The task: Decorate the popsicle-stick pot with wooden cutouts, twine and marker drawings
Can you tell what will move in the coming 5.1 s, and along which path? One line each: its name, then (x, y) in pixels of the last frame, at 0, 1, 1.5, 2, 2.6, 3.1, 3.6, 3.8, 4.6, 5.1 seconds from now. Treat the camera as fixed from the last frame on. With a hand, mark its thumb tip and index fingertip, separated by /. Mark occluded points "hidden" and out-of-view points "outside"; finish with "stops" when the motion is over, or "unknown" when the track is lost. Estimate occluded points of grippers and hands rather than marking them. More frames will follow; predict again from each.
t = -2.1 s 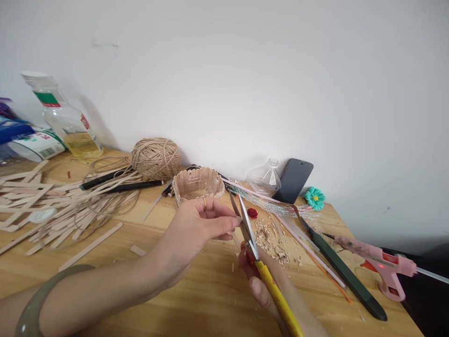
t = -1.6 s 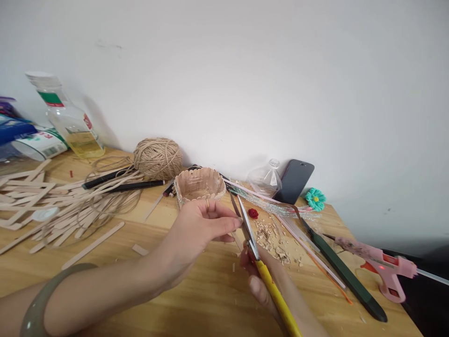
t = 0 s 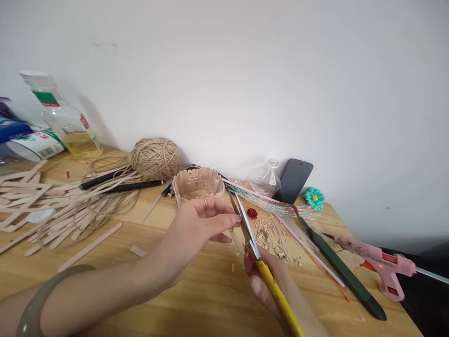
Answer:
scissors with red and yellow handles: (257, 260) (258, 260) (260, 241) (256, 240) stops
popsicle-stick pot: (199, 187) (199, 187) (199, 187) (199, 187) (199, 187) (204, 198) (209, 263) (200, 285) (199, 290) (197, 286)
small wooden cutout: (241, 219) (238, 215) (233, 224) (230, 268) (235, 276) (247, 247) (231, 252) (226, 264) (232, 279) (223, 279)
left hand: (242, 217)/(238, 219) (239, 210)/(237, 213) (236, 227)/(228, 226) (234, 270)/(225, 270) (235, 271)/(232, 273) (202, 208)/(205, 204) (207, 264)/(222, 246) (226, 269)/(226, 253) (223, 273)/(223, 260) (221, 274)/(220, 266)
right hand: (248, 280)/(251, 276) (248, 278)/(255, 281) (260, 248)/(261, 241) (246, 262)/(242, 248) (241, 279)/(233, 279) (249, 246)/(248, 251) (233, 254)/(230, 255) (229, 265)/(228, 272) (240, 285)/(234, 285) (234, 283)/(225, 295)

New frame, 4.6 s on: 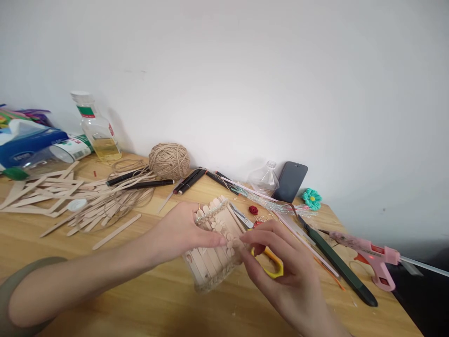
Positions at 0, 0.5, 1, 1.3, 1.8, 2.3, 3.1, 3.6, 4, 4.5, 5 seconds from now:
popsicle-stick pot: (214, 243) (212, 246) (212, 246) (211, 244) (208, 215) (208, 215) (206, 204) stops
pink hot glue gun: (370, 253) (370, 253) (370, 253) (370, 253) (370, 253) (370, 253) (370, 253) (370, 253) (370, 253) (370, 253) (380, 249)
small wooden cutout: (236, 243) (229, 246) (229, 246) (233, 243) (255, 229) (224, 214) (255, 228) (247, 253) (259, 262) (275, 270) (310, 259)
left hand: (230, 242)/(229, 234) (228, 243)/(227, 239) (225, 244)/(224, 239) (225, 242)/(222, 239) (219, 195)/(208, 208) (222, 193)/(209, 205) (218, 177)/(209, 190) (249, 255)/(247, 253) (267, 263)/(253, 266) (283, 271)/(270, 271) (312, 258)/(305, 260)
right hand: (243, 248)/(238, 246) (238, 249)/(231, 256) (238, 251)/(229, 251) (241, 251)/(235, 245) (258, 231)/(251, 232) (230, 216)/(221, 217) (254, 227)/(254, 231) (251, 248)/(248, 256) (259, 260)/(254, 264) (399, 277)/(412, 275) unknown

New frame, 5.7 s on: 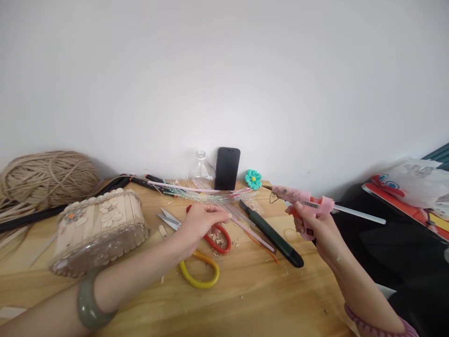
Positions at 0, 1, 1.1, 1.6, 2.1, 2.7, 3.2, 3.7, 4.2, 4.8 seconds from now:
pink hot glue gun: (304, 203) (287, 220) (287, 219) (287, 220) (287, 220) (288, 220) (314, 211) (294, 216) (294, 216) (285, 213)
small wooden cutout: (230, 215) (234, 205) (234, 205) (235, 205) (234, 206) (235, 206) (235, 206) (221, 220) (212, 229) (169, 274)
left hand: (232, 215)/(229, 218) (235, 207)/(231, 210) (234, 207)/(231, 210) (235, 208)/(233, 211) (235, 209)/(233, 211) (235, 207)/(233, 210) (235, 206)/(231, 212) (222, 219)/(218, 225) (216, 228)/(209, 236) (170, 279)/(170, 287)
right hand: (294, 202)/(290, 213) (273, 224)/(271, 232) (271, 224)/(272, 234) (271, 224)/(275, 235) (270, 225)/(268, 228) (271, 225)/(268, 228) (294, 214)/(282, 201) (285, 221)/(283, 217) (309, 227)/(312, 227) (172, 291)/(175, 270)

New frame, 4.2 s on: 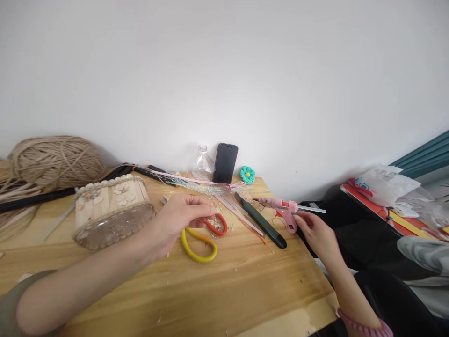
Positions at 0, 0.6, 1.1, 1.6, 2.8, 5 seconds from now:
small wooden cutout: (216, 210) (190, 233) (169, 235) (131, 198) (123, 193) (127, 198)
left hand: (220, 209)/(214, 216) (192, 236)/(191, 242) (166, 235)/(173, 239) (101, 260)/(111, 269) (87, 232)/(98, 220) unknown
right hand: (294, 216)/(296, 217) (192, 245)/(195, 230) (167, 242)/(169, 233) (136, 199)/(129, 200) (128, 188)/(125, 197) (142, 197)/(124, 197)

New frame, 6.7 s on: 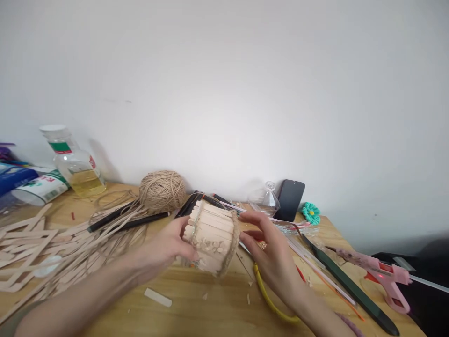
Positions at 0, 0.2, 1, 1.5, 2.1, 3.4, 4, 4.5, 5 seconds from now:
popsicle-stick pot: (212, 238) (212, 245) (234, 255) (233, 254) (211, 245) (197, 223) (195, 216) (190, 212) (192, 219)
small wooden cutout: (220, 249) (225, 252) (252, 257) (249, 255) hidden hidden hidden hidden hidden
short popsicle stick piece: (158, 298) (158, 298) (158, 298) (158, 298) (158, 298) (158, 298) (158, 298) (153, 302) (211, 305)
left hand: (201, 257)/(210, 223) (202, 269)/(216, 225) (249, 255)/(235, 218) (253, 255)/(245, 226) (218, 238)/(221, 222) (196, 216)/(201, 198) (189, 206)/(201, 190) (178, 201)/(193, 187) (189, 210)/(199, 193)
right hand: (243, 231)/(239, 220) (246, 237)/(236, 222) (258, 255)/(257, 222) (252, 252)/(253, 222) (317, 253)/(309, 246) (327, 246)/(320, 239) (265, 266)/(260, 271) (158, 301)/(162, 295) (226, 317)/(214, 311)

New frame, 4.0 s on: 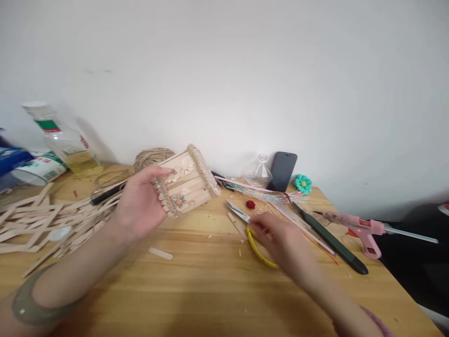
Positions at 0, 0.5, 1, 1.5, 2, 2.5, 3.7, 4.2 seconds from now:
popsicle-stick pot: (185, 181) (179, 178) (183, 185) (191, 194) (192, 196) (201, 206) (200, 208) (199, 209)
short popsicle stick piece: (161, 254) (156, 257) (206, 255) (261, 250) (261, 250) (261, 250) hidden hidden
thin orange stick: (323, 249) (323, 249) (323, 249) (323, 249) (306, 233) (262, 197) (224, 203) (223, 203)
left hand: (177, 169)/(189, 156) (166, 165)/(181, 154) (178, 173)/(189, 161) (186, 180)/(190, 169) (190, 187)/(196, 175) (202, 201)/(203, 180) (207, 221)/(208, 186) (207, 220)/(209, 184)
right hand: (252, 223)/(248, 228) (160, 256)/(164, 252) (218, 263)/(208, 260) (281, 242)/(276, 244) (312, 239)/(309, 245) (274, 208)/(270, 211) (229, 204)/(223, 211) (226, 205)/(222, 212)

